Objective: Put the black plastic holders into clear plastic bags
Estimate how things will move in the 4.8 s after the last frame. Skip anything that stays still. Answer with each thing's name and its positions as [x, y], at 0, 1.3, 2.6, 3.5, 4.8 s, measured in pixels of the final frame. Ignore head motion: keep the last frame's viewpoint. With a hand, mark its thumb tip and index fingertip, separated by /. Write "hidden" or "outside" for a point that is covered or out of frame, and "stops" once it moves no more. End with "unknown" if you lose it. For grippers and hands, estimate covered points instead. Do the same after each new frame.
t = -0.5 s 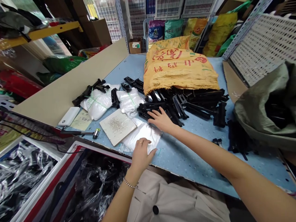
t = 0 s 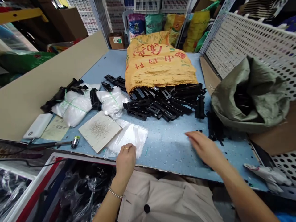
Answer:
black plastic holder: [203, 147] [154, 143] [144, 131] [140, 149] hidden
clear plastic bag: [131, 139] [131, 141] [129, 144] [138, 148] hidden
left hand: [135, 150]/[136, 150] [133, 143]/[133, 142] [128, 147]/[133, 144] [132, 164]/[139, 150] [166, 142]/[161, 132]
right hand: [192, 141]/[182, 135] [156, 147]/[152, 149] [145, 136]/[143, 138] [145, 151]/[145, 150] [175, 147]/[171, 140]

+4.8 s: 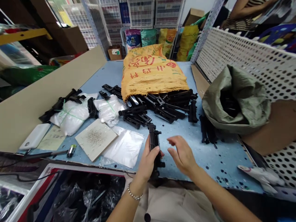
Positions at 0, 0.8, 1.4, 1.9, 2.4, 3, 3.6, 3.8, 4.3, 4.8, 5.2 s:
black plastic holder: [155, 149] [177, 160] [180, 166] stops
black plastic holder: [165, 115] [163, 113] [164, 121] [164, 155] [153, 150] [158, 149] [164, 149] stops
black plastic holder: hidden hidden [177, 111] [177, 111] [177, 111] [163, 146] [156, 155] [153, 150] [161, 157] [175, 153] [175, 153]
black plastic holder: [193, 111] [193, 111] [193, 111] [193, 111] [193, 111] [193, 111] [193, 111] [193, 111] [193, 115] [166, 159] [165, 161]
left hand: [159, 146]/[154, 137] [167, 155]/[165, 143] [161, 140]/[158, 132] [165, 146]/[156, 131] [153, 142]/[151, 135] [162, 138]/[152, 129] [156, 140]/[156, 139] [149, 138]/[148, 136] [159, 146]/[156, 136] [170, 150]/[163, 138] [171, 154]/[158, 136]
right hand: [167, 151]/[163, 144] [168, 122]/[168, 119] [169, 124]/[168, 125] [167, 130]/[166, 137] [165, 137]/[165, 140] [169, 151]/[165, 137] [163, 170]/[167, 167] [163, 156]/[164, 158] [197, 126]/[194, 115] [172, 141]/[170, 139] [173, 145]/[170, 143]

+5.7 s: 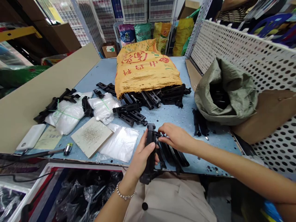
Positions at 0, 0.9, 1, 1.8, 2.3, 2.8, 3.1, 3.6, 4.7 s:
black plastic holder: [149, 153] [144, 147] [143, 146] [149, 145] [155, 139] stops
black plastic holder: [200, 123] [200, 123] [200, 123] [199, 120] [163, 151] [146, 144] [139, 146] [148, 151] [124, 136]
left hand: [155, 143]/[148, 131] [146, 137]/[141, 128] [146, 137]/[142, 129] [146, 141]/[144, 133] [166, 144]/[162, 133] [146, 134]/[149, 135] [142, 139]/[141, 135] [145, 141]/[144, 136] [125, 147]/[122, 150]
right hand: [159, 137]/[162, 138] [153, 150]/[157, 152] [152, 162]/[156, 159] [202, 128]/[200, 122] [170, 134]/[169, 137] [156, 162]/[158, 160] [167, 151]/[166, 149] [164, 157]/[162, 142] [131, 143]/[130, 144]

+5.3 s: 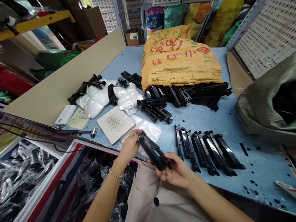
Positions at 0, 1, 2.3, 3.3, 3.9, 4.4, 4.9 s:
black plastic holder: [199, 151] [199, 151] [199, 151] [199, 151] [190, 150] [171, 147] [216, 139]
black plastic holder: [184, 143] [184, 143] [162, 139] [134, 157] hidden hidden hidden
black plastic holder: [154, 152] [149, 149] hidden hidden hidden hidden hidden
clear plastic bag: [146, 134] [148, 145] hidden hidden hidden hidden hidden
clear plastic bag: hidden hidden [144, 139] [132, 151] hidden hidden hidden
clear plastic bag: hidden hidden hidden [154, 150] [148, 160] [172, 138] [198, 139]
left hand: [135, 140]/[141, 132] [149, 180]/[162, 163] [150, 143]/[145, 145] [136, 178]/[141, 168] [151, 164]/[153, 165] [157, 144]/[161, 144] [195, 146]/[193, 142]
right hand: [164, 153]/[154, 160] [153, 175]/[148, 161] [163, 142]/[159, 142] [169, 165]/[161, 158] [197, 156]/[195, 149] [171, 154]/[167, 150] [211, 143]/[202, 141]

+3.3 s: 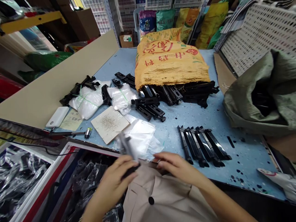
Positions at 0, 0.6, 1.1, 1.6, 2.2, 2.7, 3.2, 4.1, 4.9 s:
black plastic holder: [188, 144] [183, 145] [164, 142] [206, 132] [211, 135] [158, 133] [172, 141] [164, 139] [180, 152]
clear plastic bag: [148, 147] [143, 156] [164, 134] [189, 134] [180, 141] [136, 144] [142, 139] [146, 141] [153, 137]
left hand: [131, 174]/[136, 164] [147, 161]/[149, 161] [151, 140]/[155, 141] [188, 141]/[186, 138] [171, 137]/[176, 136] [147, 140]/[149, 136] [151, 139]/[150, 142] [149, 142]/[148, 144] [151, 142]/[156, 133]
right hand: [162, 159]/[155, 154] [189, 150]/[187, 144] [165, 149]/[161, 146] [201, 137]/[193, 135] [203, 139]/[196, 136] [157, 136]/[154, 135] [173, 146]/[167, 143] [164, 146]/[161, 142] [178, 156]/[173, 154]

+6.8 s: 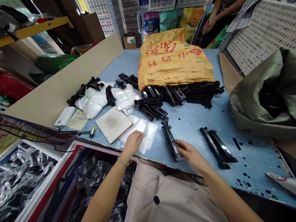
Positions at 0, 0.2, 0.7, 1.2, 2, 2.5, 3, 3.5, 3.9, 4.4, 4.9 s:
black plastic holder: [218, 147] [218, 147] [218, 147] [218, 147] [218, 147] [219, 148] [201, 149] [171, 140] [168, 138] [172, 132] [172, 137]
black plastic holder: [171, 141] [168, 139] [152, 122] [154, 123] [149, 137] [113, 174] hidden hidden hidden hidden hidden
clear plastic bag: [144, 136] [145, 136] [143, 138] [143, 137] [148, 135] [111, 172] hidden hidden hidden hidden hidden
clear plastic bag: hidden hidden hidden hidden [133, 143] [133, 143] [141, 138] [146, 134] [145, 133] [148, 136] [151, 137]
left hand: [145, 137]/[143, 140] [144, 135]/[140, 139] [149, 140]/[141, 141] [145, 138]/[143, 140] [145, 159]/[154, 140] [120, 185]/[125, 177] [146, 151]/[146, 154] [160, 148]/[155, 142] [156, 142]/[152, 143] [146, 135]/[144, 136] [156, 141]/[155, 141]
right hand: [174, 148]/[170, 143] [171, 146]/[167, 143] [153, 130]/[153, 128] [156, 130]/[154, 129] [152, 146]/[152, 145] [207, 145]/[206, 138] [202, 154]/[197, 149] [168, 144]/[164, 144] [166, 144]/[162, 142] [170, 139]/[168, 136] [168, 143]/[163, 142]

